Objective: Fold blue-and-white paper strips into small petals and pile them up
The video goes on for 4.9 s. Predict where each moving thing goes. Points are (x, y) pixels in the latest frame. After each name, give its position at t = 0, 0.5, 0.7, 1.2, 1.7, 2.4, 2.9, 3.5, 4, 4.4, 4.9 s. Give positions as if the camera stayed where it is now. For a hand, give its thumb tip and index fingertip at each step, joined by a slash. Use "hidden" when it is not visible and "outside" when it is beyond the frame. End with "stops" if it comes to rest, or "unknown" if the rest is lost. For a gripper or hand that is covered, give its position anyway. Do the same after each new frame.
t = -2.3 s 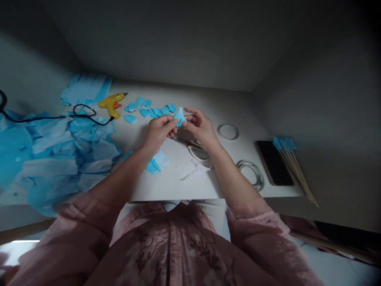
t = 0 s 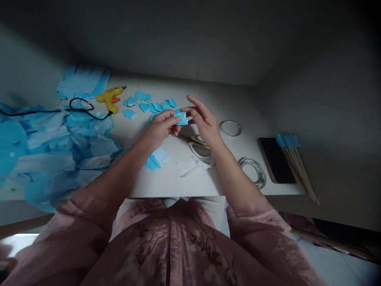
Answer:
small folded blue-and-white paper petal: (182, 119) (179, 116) (179, 116) (179, 116) (180, 117) (179, 117) (179, 115) (180, 115) (180, 116) (186, 120) (194, 136)
thin roll of tape: (230, 128) (230, 128) (230, 128) (230, 128) (230, 128) (230, 128) (230, 128) (230, 128) (230, 128) (208, 125) (197, 129)
left hand: (183, 118)/(179, 119) (181, 116)/(177, 120) (179, 117)/(178, 120) (181, 117)/(179, 120) (179, 117)/(178, 121) (177, 117)/(177, 121) (176, 114)/(175, 119) (179, 114)/(176, 121) (178, 116)/(178, 121) (186, 118)/(183, 123) (193, 136)/(189, 137)
right hand: (190, 109)/(182, 102) (182, 118)/(179, 109) (182, 117)/(180, 110) (182, 115)/(183, 117) (182, 117)/(184, 120) (205, 96)/(193, 102) (220, 114)/(213, 122) (303, 122)/(289, 127) (238, 138)/(234, 135) (218, 131)/(217, 132) (207, 133)/(209, 134)

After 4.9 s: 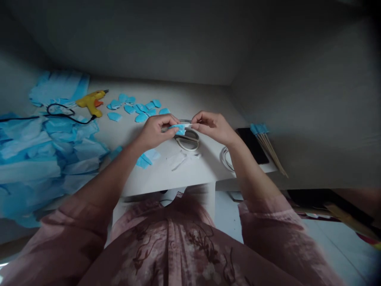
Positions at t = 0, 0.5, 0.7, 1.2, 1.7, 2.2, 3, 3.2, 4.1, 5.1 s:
small folded blue-and-white paper petal: (180, 130) (180, 125) (179, 124) (173, 120) (163, 109) (161, 106) (159, 106) (151, 104) (151, 102) (165, 115)
thin roll of tape: (182, 123) (177, 116) (176, 114) (174, 110) (162, 103) (159, 102) (191, 110) (198, 121) stops
left hand: (178, 129)/(175, 131) (177, 126)/(174, 130) (176, 125)/(174, 130) (170, 120)/(168, 125) (160, 109)/(160, 114) (157, 104)/(156, 109) (159, 103)/(156, 108) (150, 100)/(148, 107) (151, 100)/(148, 106) (165, 116)/(164, 120)
right hand: (190, 125)/(192, 127) (190, 123)/(180, 119) (186, 121)/(183, 113) (196, 114)/(194, 118) (187, 137)/(183, 133) (185, 136)/(178, 133) (192, 115)/(190, 115) (194, 126)/(192, 125) (165, 131)/(162, 131) (181, 111)/(177, 113)

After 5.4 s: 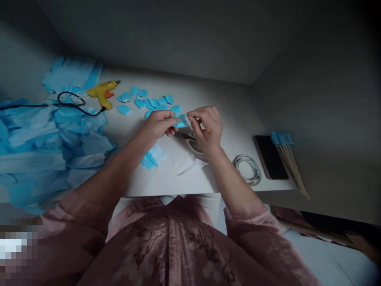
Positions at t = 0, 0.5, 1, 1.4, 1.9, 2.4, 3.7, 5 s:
small folded blue-and-white paper petal: (182, 121) (181, 123) (179, 122) (175, 117) (181, 123) (181, 116) (169, 102) (181, 118)
left hand: (180, 120)/(176, 125) (180, 122)/(177, 126) (178, 119)/(176, 123) (179, 117)/(175, 120) (181, 122)/(177, 125) (182, 122)/(179, 124) (169, 101)/(167, 111) (180, 120)/(177, 125)
right hand: (190, 116)/(186, 117) (188, 119)/(183, 119) (187, 120)/(181, 121) (185, 123)/(175, 121) (181, 122)/(179, 110) (185, 118)/(181, 107) (174, 130)/(172, 131) (193, 115)/(187, 114)

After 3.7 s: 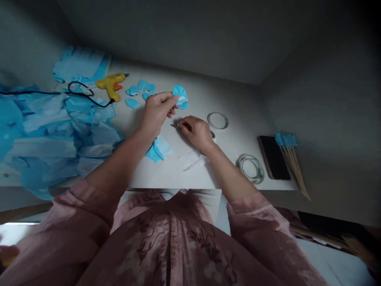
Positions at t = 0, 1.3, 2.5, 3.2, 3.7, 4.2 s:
small folded blue-and-white paper petal: (180, 96) (191, 113) (189, 115) (190, 112) (195, 111) (206, 104)
left hand: (179, 96)/(177, 105) (190, 115)/(186, 120) (191, 112)/(185, 118) (191, 110)/(187, 116) (192, 113)/(188, 118) (188, 107)/(190, 109)
right hand: (181, 125)/(178, 126) (203, 110)/(197, 109) (196, 114)/(189, 114) (202, 107)/(195, 99) (197, 110)/(196, 99) (207, 106)/(208, 95)

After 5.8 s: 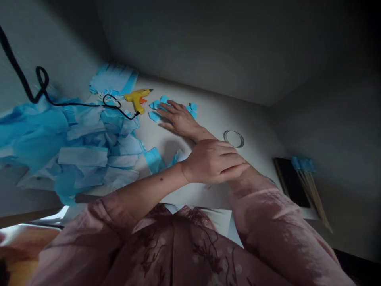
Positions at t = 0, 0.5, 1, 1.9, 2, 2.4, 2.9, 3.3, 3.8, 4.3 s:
blue-and-white paper square: (176, 157) (176, 157) (186, 146) (204, 124) (202, 120) (215, 131) (227, 124) (220, 127) (219, 130) (212, 130)
blue-and-white paper piece: hidden hidden hidden (199, 120) (199, 117) (211, 130) (186, 139) (164, 158) hidden hidden
left hand: (248, 164)/(236, 169) (254, 176)/(243, 176) (226, 115)/(223, 130) (199, 119)/(202, 110) (199, 118)/(200, 108) (211, 130)/(216, 119) (178, 129)/(180, 128) (171, 144)/(169, 139) (221, 128)/(214, 130) (212, 126)/(206, 127)
right hand: (162, 125)/(157, 110) (173, 112)/(169, 103) unknown

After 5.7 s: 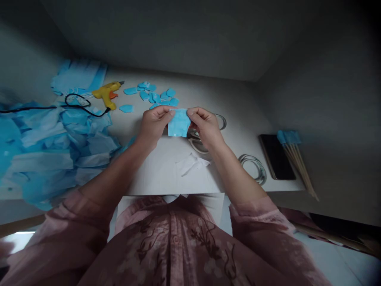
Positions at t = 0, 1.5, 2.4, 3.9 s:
blue-and-white paper square: (179, 123) (180, 119) (184, 113) (171, 110)
left hand: (177, 112)/(177, 113) (174, 109)/(172, 111) (180, 117)/(176, 117) (170, 110)/(168, 106)
right hand: (187, 109)/(187, 117) (184, 113)/(186, 117) (193, 104)/(192, 114) (187, 116)/(184, 109)

